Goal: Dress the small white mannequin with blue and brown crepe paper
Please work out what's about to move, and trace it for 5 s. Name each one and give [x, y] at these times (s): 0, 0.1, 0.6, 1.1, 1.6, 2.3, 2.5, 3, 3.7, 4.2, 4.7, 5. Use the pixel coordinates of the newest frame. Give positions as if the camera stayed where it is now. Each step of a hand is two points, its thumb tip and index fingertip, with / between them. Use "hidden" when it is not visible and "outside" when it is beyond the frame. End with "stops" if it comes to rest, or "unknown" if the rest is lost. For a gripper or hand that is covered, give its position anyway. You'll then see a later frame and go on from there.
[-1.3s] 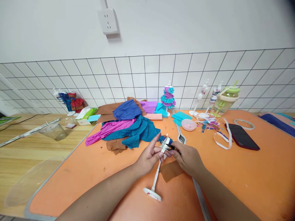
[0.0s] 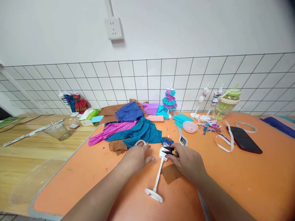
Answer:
thin white tape roll: [141, 145] [139, 144] [139, 152] stops
yellow and black thread snips: [172, 152] [171, 153] [169, 154] [202, 152] [213, 159] stops
left hand: [153, 159]/[151, 148] [149, 153]/[147, 149] [163, 154]/[163, 155] [161, 152]/[162, 152] [163, 158]/[165, 155] [161, 157]/[165, 153] [159, 155]/[164, 148] [164, 161]/[167, 155] [164, 160]/[167, 155] [163, 158]/[168, 157] [163, 157]/[161, 147] [166, 159]/[161, 153]
right hand: [167, 154]/[171, 150] [166, 154]/[170, 150] [164, 157]/[170, 154] [198, 153]/[202, 154] [189, 144]/[186, 144] [169, 155]/[169, 158] [170, 153]/[167, 155] [169, 154]/[170, 158] [171, 159]/[169, 161] [170, 158]/[170, 156] [170, 159]/[171, 154] [171, 160]/[171, 159]

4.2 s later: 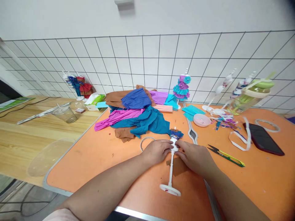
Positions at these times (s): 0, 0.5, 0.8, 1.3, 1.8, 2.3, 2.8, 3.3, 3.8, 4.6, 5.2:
small white mannequin with blue paper top: [174, 145] [174, 145] [174, 145] [180, 138] [180, 138] [186, 142] [180, 145] [180, 145] [180, 145] [180, 145] [179, 152]
thin white tape roll: [147, 143] [147, 143] [147, 143] [147, 143] [147, 143] [147, 143] [153, 145] [165, 138] [174, 137] [167, 139] [175, 149]
left hand: [171, 150]/[175, 149] [171, 148]/[169, 138] [173, 151]/[168, 144] [176, 145]/[177, 136] [174, 143]/[176, 136] [174, 143]/[171, 133] [148, 156]/[149, 154] [161, 146]/[166, 145] [174, 150]/[180, 139] [174, 146]/[172, 135] [175, 153]/[177, 144]
right hand: [178, 150]/[177, 148] [178, 151]/[179, 146] [179, 153]/[178, 151] [179, 145]/[182, 145] [178, 145]/[174, 138] [180, 143]/[179, 139] [175, 142]/[181, 146] [200, 133]/[203, 142] [178, 144]/[177, 147] [176, 148]/[177, 145] [182, 149]/[178, 149]

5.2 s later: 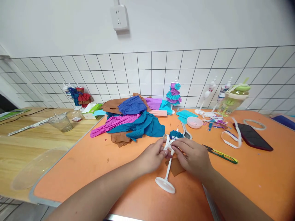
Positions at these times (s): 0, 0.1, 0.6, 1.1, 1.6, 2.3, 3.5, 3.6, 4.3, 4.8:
thin white tape roll: [166, 143] [166, 145] [157, 148] [158, 145] [157, 145] [159, 148] [158, 149] stops
yellow and black thread snips: [221, 155] [221, 155] [216, 142] [212, 131] [172, 141] [168, 147] [174, 147] [174, 147] [178, 138] [167, 146]
left hand: [169, 151]/[171, 144] [165, 152]/[168, 140] [160, 152]/[161, 143] [160, 151]/[160, 141] [160, 151]/[160, 139] [161, 155]/[162, 141] [160, 163]/[164, 140] [160, 163]/[164, 140] [161, 155]/[163, 143] [161, 156]/[163, 147]
right hand: [174, 147]/[172, 147] [177, 144]/[173, 144] [196, 136]/[194, 135] [210, 137]/[211, 140] [176, 141]/[173, 151] [170, 145]/[171, 156] [164, 153]/[168, 154] [165, 154]/[168, 156] [177, 138]/[171, 138] [170, 144]/[168, 155]

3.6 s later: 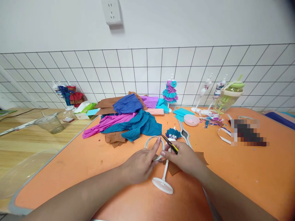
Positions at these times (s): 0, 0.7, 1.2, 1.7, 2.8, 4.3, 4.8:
thin white tape roll: [155, 148] [155, 148] [155, 150] [155, 151] [145, 156] hidden [143, 146]
yellow and black thread snips: [171, 145] [176, 135] [164, 144] [164, 145] [167, 149] [221, 156] [224, 162]
left hand: [157, 163]/[161, 138] [158, 154]/[160, 142] [158, 155]/[160, 146] [159, 156]/[160, 146] [154, 151]/[152, 143] [148, 142]/[158, 142] [145, 138]/[165, 144]
right hand: [162, 153]/[166, 155] [174, 136]/[168, 136] [167, 142]/[165, 154] [165, 144]/[166, 154] [162, 153]/[169, 149] [213, 150]/[217, 149] [166, 147]/[165, 146]

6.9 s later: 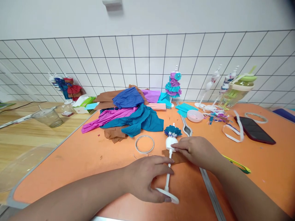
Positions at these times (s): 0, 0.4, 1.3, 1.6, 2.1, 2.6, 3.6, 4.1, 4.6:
small white mannequin with blue paper top: [171, 145] [171, 138] [183, 124] [177, 124] [174, 130] [177, 133] [180, 137] stops
thin white tape roll: [145, 144] [145, 144] [145, 144] [145, 144] [145, 145] [156, 147] [149, 137] [155, 142] [160, 143]
left hand: [172, 203]/[179, 176] [170, 190]/[172, 174] [156, 199]/[172, 160] [161, 165]/[165, 162] [143, 156]/[145, 147] [156, 146]/[159, 144] [157, 145]/[154, 129] [163, 154]/[163, 137] [161, 157]/[163, 137]
right hand: [178, 147]/[172, 148] [178, 147]/[174, 140] [172, 138]/[166, 141] [169, 135]/[167, 141] [171, 139]/[171, 146] [175, 137]/[182, 147] [163, 156]/[164, 162] [163, 155]/[160, 154] [164, 156]/[157, 155]

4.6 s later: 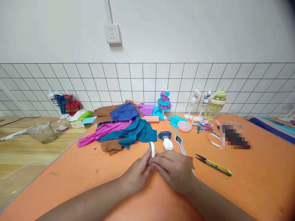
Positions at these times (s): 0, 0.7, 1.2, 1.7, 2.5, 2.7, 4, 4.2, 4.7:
thin white tape roll: [153, 151] [152, 159] [146, 154] [146, 152] [145, 151] [146, 152] [144, 149] [144, 145] [145, 141]
yellow and black thread snips: [215, 166] [215, 166] [212, 165] [181, 142] [162, 150] [156, 152] [193, 149] [211, 158] [206, 166]
left hand: [154, 165]/[156, 147] [153, 156]/[155, 158] [146, 148]/[146, 146] [145, 147]/[142, 149] [147, 150]/[144, 150] [148, 152]/[145, 151] [146, 151]/[145, 150] [145, 147]/[144, 147] [143, 149]/[143, 149]
right hand: [156, 162]/[150, 163] [162, 150]/[158, 152] [212, 165]/[210, 159] [182, 136]/[182, 137] unknown

